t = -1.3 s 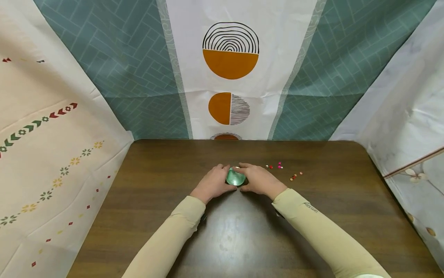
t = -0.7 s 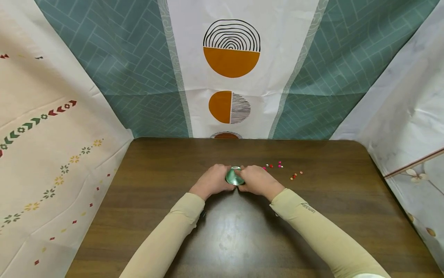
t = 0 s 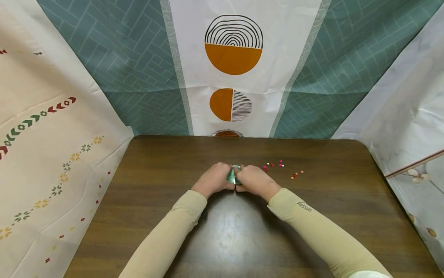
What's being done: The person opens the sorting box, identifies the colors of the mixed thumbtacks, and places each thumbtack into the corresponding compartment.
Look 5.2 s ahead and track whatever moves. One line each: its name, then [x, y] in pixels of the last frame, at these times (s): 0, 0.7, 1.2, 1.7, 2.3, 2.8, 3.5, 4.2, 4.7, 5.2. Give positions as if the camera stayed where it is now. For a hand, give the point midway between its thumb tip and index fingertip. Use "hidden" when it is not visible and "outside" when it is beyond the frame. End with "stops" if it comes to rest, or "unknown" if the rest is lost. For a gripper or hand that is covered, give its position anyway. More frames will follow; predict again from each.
dark green thumbtack: hidden hidden hidden hidden hidden [260, 173] [260, 174] [260, 173] [254, 168] [239, 169]
right hand: [235, 181] [236, 179] [234, 165] [233, 159] [234, 154] [260, 161] [258, 176] [259, 174] [253, 169] [239, 170]

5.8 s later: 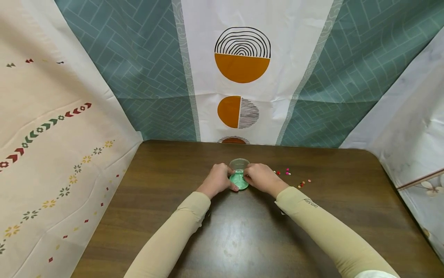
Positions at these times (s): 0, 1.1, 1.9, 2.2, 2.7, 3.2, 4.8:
white thumbtack: [275, 171] [275, 171] [275, 171] [276, 171] [274, 168] [265, 169] [243, 177]
right hand: [244, 178] [276, 165] [275, 172] [275, 172] [274, 167] [264, 168] [242, 178]

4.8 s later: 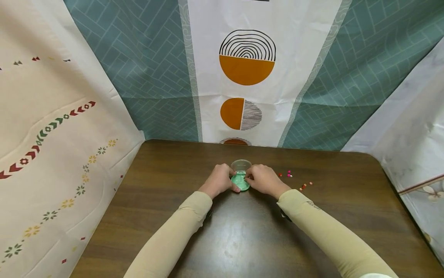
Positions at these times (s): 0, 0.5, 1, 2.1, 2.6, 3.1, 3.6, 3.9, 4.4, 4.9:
white thumbtack: [291, 175] [291, 175] [291, 175] [291, 175] [291, 178] [291, 179] [292, 182] [286, 182] [270, 174] [255, 175]
right hand: [244, 180] [247, 178] [279, 162] [290, 179] [289, 180] [289, 180] [293, 183] [287, 183] [269, 174] [254, 173]

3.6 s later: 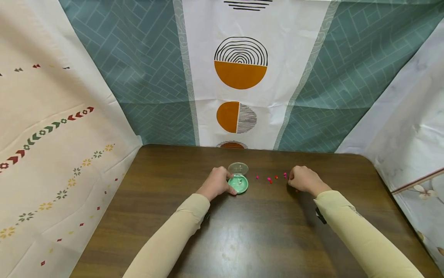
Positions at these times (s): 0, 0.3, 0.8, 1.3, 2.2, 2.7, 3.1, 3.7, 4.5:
white thumbtack: [288, 182] [281, 182] [266, 175] [252, 176] [244, 176] [242, 180] stops
right hand: [289, 183] [282, 183] [265, 175] [250, 174] [242, 178] [240, 182] [240, 183] [246, 177] [288, 163]

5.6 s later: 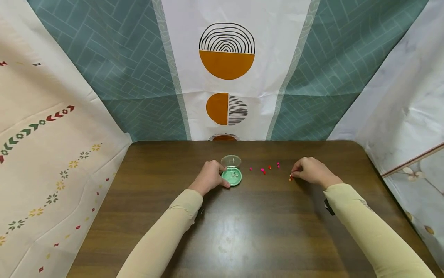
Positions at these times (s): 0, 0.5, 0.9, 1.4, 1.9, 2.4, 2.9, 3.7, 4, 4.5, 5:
pale thumbtack: [290, 178] [290, 178] [287, 175] [285, 175] [285, 176] [285, 175] [277, 171] [256, 164] [247, 164] [238, 169] [236, 174]
right hand: [291, 176] [288, 175] [286, 177] [286, 176] [285, 178] [285, 177] [277, 172] [255, 165] [246, 166] [237, 171] [235, 176]

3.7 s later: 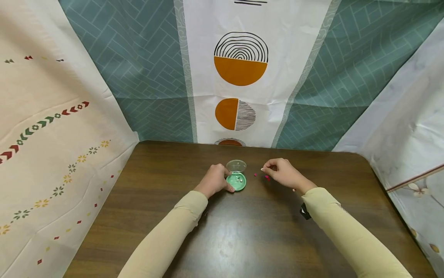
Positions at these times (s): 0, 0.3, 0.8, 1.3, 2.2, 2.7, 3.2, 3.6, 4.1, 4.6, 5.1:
pale thumbtack: [262, 169] [253, 169] [244, 174] [241, 178] stops
bright pink thumbtack: [266, 177] [266, 177] [266, 177] [266, 177] [266, 177] [266, 177] [266, 177] [267, 176] [271, 170] [273, 160] [261, 162]
right hand: [261, 171] [252, 171] [242, 176] [240, 180] [247, 172] [265, 167] [266, 178] [267, 178] [269, 171] [271, 161] [260, 162]

